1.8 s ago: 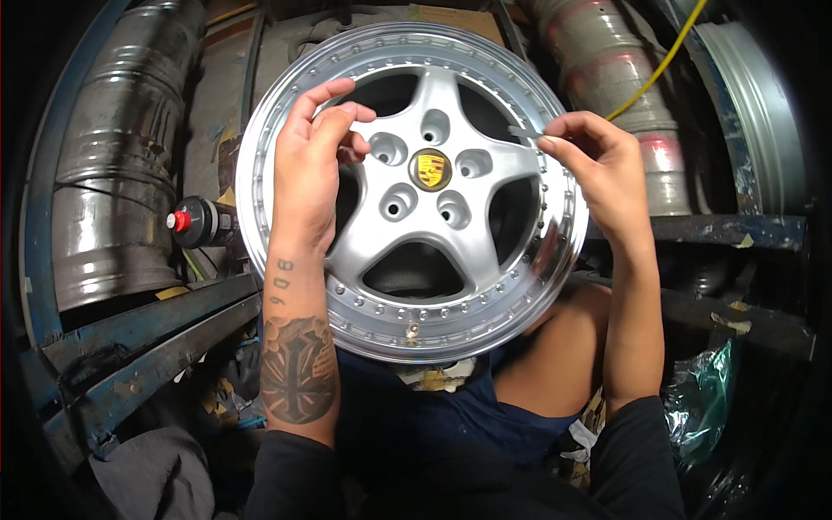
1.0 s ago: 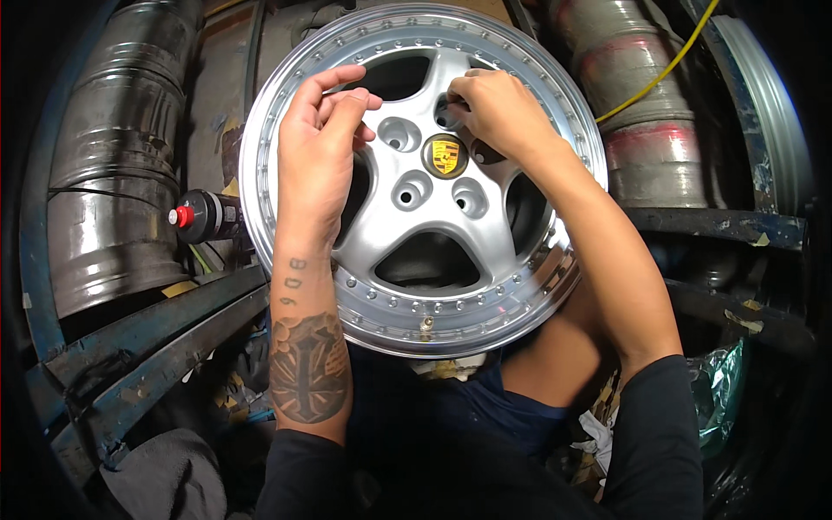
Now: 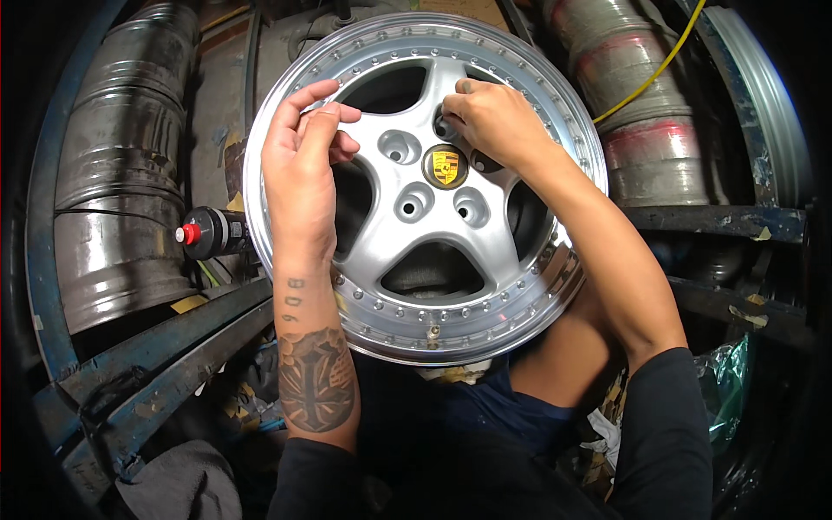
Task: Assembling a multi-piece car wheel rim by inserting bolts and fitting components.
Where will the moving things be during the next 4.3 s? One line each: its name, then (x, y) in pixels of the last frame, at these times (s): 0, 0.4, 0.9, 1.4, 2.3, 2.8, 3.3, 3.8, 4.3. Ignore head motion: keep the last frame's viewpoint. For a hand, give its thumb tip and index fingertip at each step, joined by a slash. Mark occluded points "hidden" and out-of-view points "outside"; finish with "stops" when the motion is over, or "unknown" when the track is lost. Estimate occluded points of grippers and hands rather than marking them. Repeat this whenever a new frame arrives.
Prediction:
small dark grey strip: (445, 117) (444, 117) hidden hidden (487, 111) (438, 116) (438, 125) hidden hidden
thin silver stick: (313, 110) (314, 107) (312, 108) (326, 108) (331, 112) (319, 111) hidden hidden hidden
left hand: (333, 104)/(338, 88) (331, 103)/(338, 87) (323, 99)/(341, 88) (342, 97)/(354, 89) (352, 107)/(360, 95) (340, 106)/(348, 92) (335, 105)/(335, 89) (325, 105)/(311, 86) (329, 106)/(318, 87)
right hand: (453, 118)/(455, 110) (456, 117)/(460, 112) (461, 116)/(458, 115) (466, 118)/(467, 115) (510, 114)/(510, 106) (458, 122)/(455, 115) (451, 124)/(449, 117) (454, 115)/(456, 113) (459, 115)/(457, 113)

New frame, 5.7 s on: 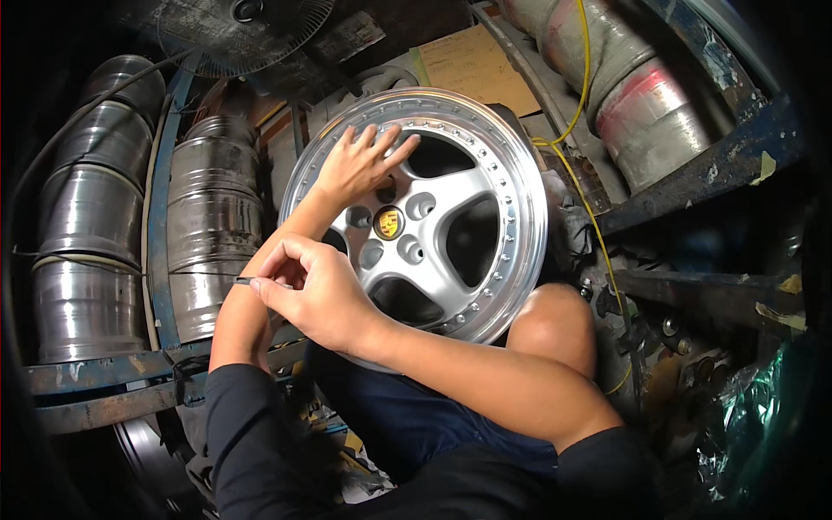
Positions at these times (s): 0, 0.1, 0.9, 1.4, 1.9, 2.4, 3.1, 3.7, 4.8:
small dark grey strip: (244, 281) (239, 300) (345, 164) (330, 215) (332, 199) (323, 210) (312, 225) (392, 184) (386, 190)
left hand: (381, 174)/(413, 138) (391, 172)/(430, 138) (309, 215)/(324, 196) (320, 219)/(325, 213) (326, 209)/(342, 190) (322, 225)/(320, 219) (298, 222)/(299, 212) (258, 232)/(271, 211) (249, 238)/(261, 221)
right hand: (258, 282)/(267, 280) (253, 298)/(260, 292) (352, 172)/(359, 165) (344, 217)/(341, 204) (326, 202)/(333, 193) (337, 228)/(331, 218) (321, 236)/(317, 219) (396, 181)/(397, 175) (395, 184)/(392, 181)

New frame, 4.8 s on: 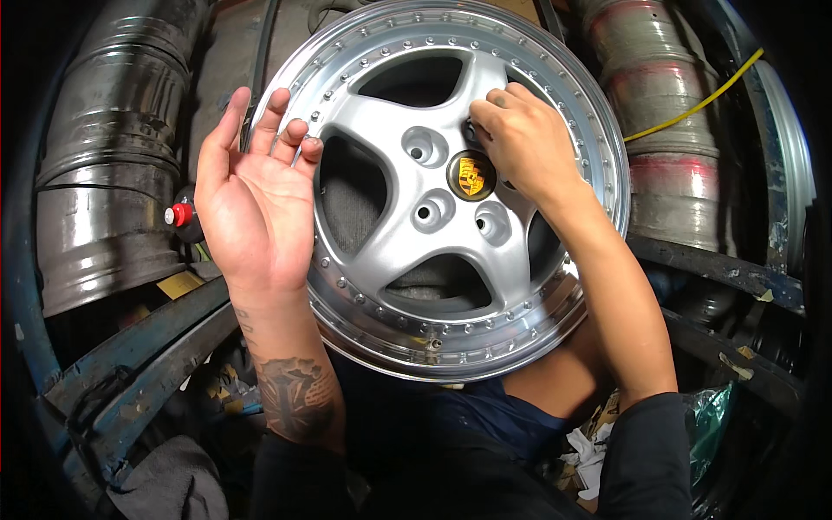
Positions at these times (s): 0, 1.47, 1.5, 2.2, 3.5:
small dark grey strip: (472, 127) hidden hidden (489, 122) hidden
thin silver stick: (244, 134) (275, 132) (274, 131) (278, 131) hidden
left hand: (224, 119)/(255, 90) (251, 120)/(286, 90) (253, 120)/(288, 91) (259, 123)/(293, 89) (442, 80)/(460, 51)
right hand: (491, 127)/(488, 122) (482, 124)/(487, 118) (482, 124)/(487, 118) (497, 127)/(508, 116) (548, 392)/(554, 381)

